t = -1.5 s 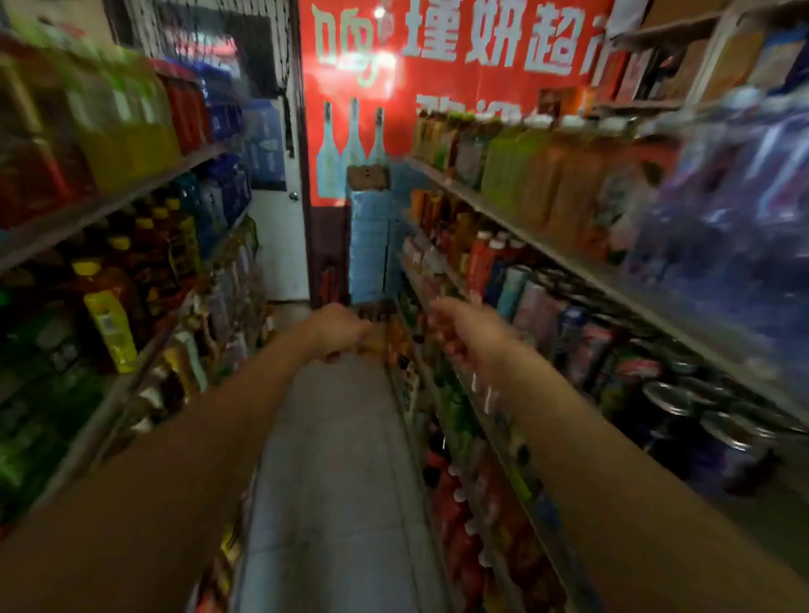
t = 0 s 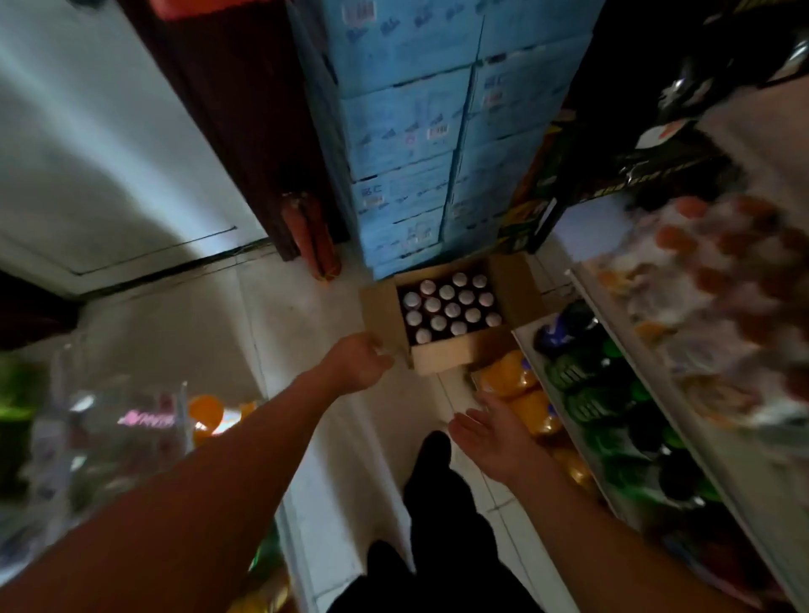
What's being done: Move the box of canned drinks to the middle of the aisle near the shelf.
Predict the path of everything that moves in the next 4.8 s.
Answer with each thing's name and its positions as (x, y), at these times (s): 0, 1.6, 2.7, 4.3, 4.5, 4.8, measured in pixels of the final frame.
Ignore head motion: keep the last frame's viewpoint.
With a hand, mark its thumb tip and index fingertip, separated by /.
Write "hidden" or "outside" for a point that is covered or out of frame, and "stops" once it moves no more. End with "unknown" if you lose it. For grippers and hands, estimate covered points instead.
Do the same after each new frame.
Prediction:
open cardboard box of cans: (450, 312) (435, 333) (408, 493) outside outside outside
red drink can: (493, 319) (476, 310) (427, 444) outside outside outside
red drink can: (487, 300) (466, 300) (401, 436) outside outside outside
red drink can: (480, 281) (453, 282) (372, 447) outside outside outside
red drink can: (473, 315) (460, 317) (422, 464) outside outside outside
red drink can: (466, 297) (447, 301) (393, 471) outside outside outside
red drink can: (460, 279) (435, 287) (364, 477) outside outside outside
left hand: (400, 352)/(385, 347) (416, 298)/(413, 295) (356, 522)/(355, 513) outside outside outside
right hand: (469, 396)/(462, 409) (456, 347)/(459, 342) (460, 499)/(464, 501) outside outside outside

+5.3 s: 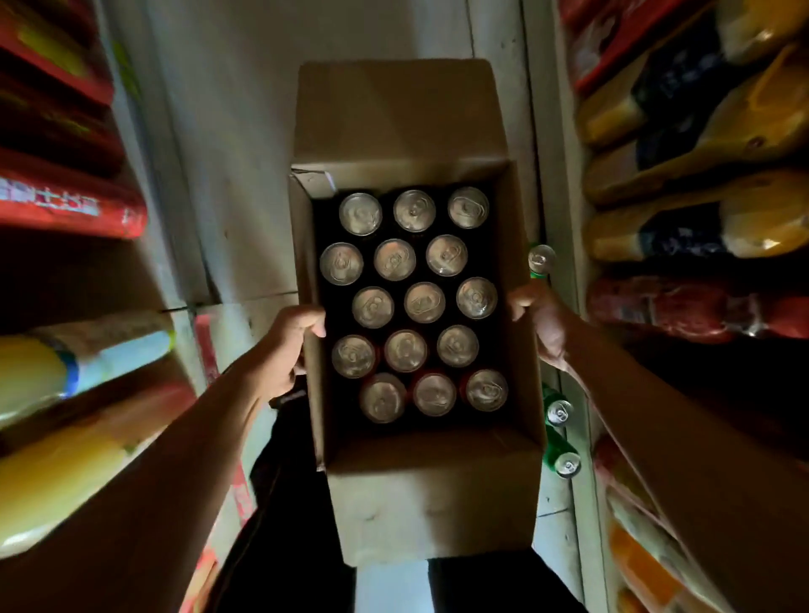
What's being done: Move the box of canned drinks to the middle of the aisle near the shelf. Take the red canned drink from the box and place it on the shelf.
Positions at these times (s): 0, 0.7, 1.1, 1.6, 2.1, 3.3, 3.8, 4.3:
open cardboard box of cans: (415, 310) (426, 345) (440, 347) (421, 334) (428, 231) stops
red drink can: (468, 207) (480, 255) (490, 255) (482, 223) (481, 135) hidden hidden hidden
red drink can: (413, 210) (488, 272) outside stops
red drink can: (360, 214) (370, 267) (367, 132) stops
red drink can: (446, 255) (467, 303) (474, 165) stops
red drink can: (394, 259) (418, 309) (422, 162) stops
red drink can: (341, 263) (368, 317) (368, 163) stops
left hand: (327, 334)/(313, 335) (352, 350)/(340, 355) (427, 235)/(421, 172) (392, 224)/(395, 216) (421, 101)/(403, 88) unknown
right hand: (512, 315)/(529, 313) (507, 332)/(513, 327) (498, 297)/(504, 267) (472, 240)/(487, 218) (469, 172)/(482, 167) unknown

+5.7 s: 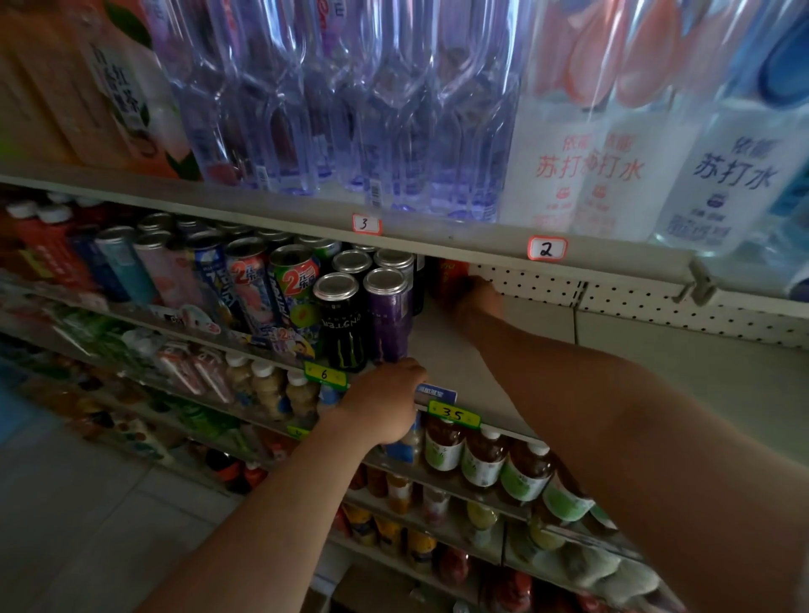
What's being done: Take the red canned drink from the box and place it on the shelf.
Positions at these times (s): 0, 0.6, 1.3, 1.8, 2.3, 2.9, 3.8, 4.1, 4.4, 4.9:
red drink can: outside outside outside outside (328, 470) (508, 317) (500, 293) (495, 289) (510, 288) (510, 288)
left hand: (406, 399)/(424, 386) (310, 503)/(313, 487) outside outside (353, 532)/(318, 465) (472, 380)/(457, 346) (480, 378)/(454, 374) (462, 368)/(448, 379) (443, 350)/(444, 346) outside
right hand: (435, 272)/(451, 290) (337, 519)/(343, 531) outside outside (313, 522)/(323, 477) (484, 337)/(504, 303) (477, 309)/(498, 297) (502, 299)/(510, 290) (497, 302)/(526, 285) outside

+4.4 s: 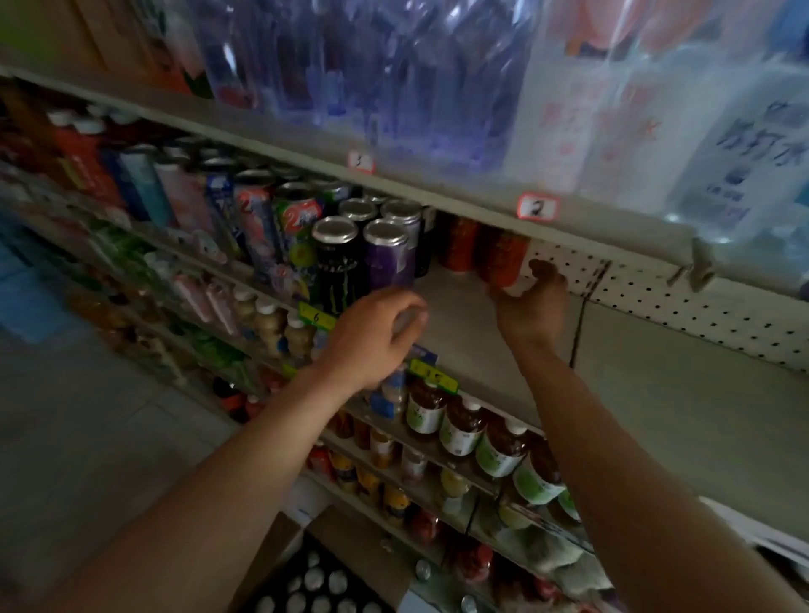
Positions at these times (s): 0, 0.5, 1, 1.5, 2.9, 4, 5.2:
red drink can: outside outside outside (247, 567) (538, 299) (539, 277) hidden
left hand: (423, 315)/(426, 313) outside outside (260, 602)/(247, 561) (463, 358)/(476, 336) (441, 345)/(447, 323) outside
right hand: (490, 278)/(524, 266) outside/(298, 609) outside/(270, 612) (234, 562)/(259, 563) (516, 322)/(539, 308) (522, 291)/(558, 284) (302, 610)/(299, 582)

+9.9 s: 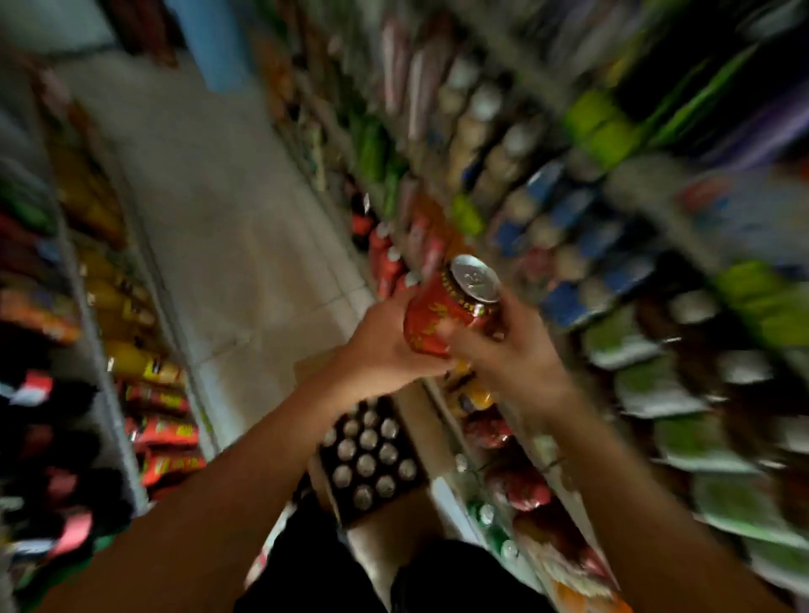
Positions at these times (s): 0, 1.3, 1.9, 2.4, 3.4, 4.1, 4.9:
red drink can: (451, 307) outside outside stops
red drink can: (330, 424) (330, 424) (330, 424) (330, 424) (348, 388) outside outside
left hand: (452, 366)/(451, 306) outside (773, 172)/(783, 152) (286, 442)/(294, 442) (343, 428)/(337, 378) outside outside
right hand: (437, 323)/(452, 287) outside outside (358, 448)/(366, 424) (344, 382)/(349, 374) outside outside

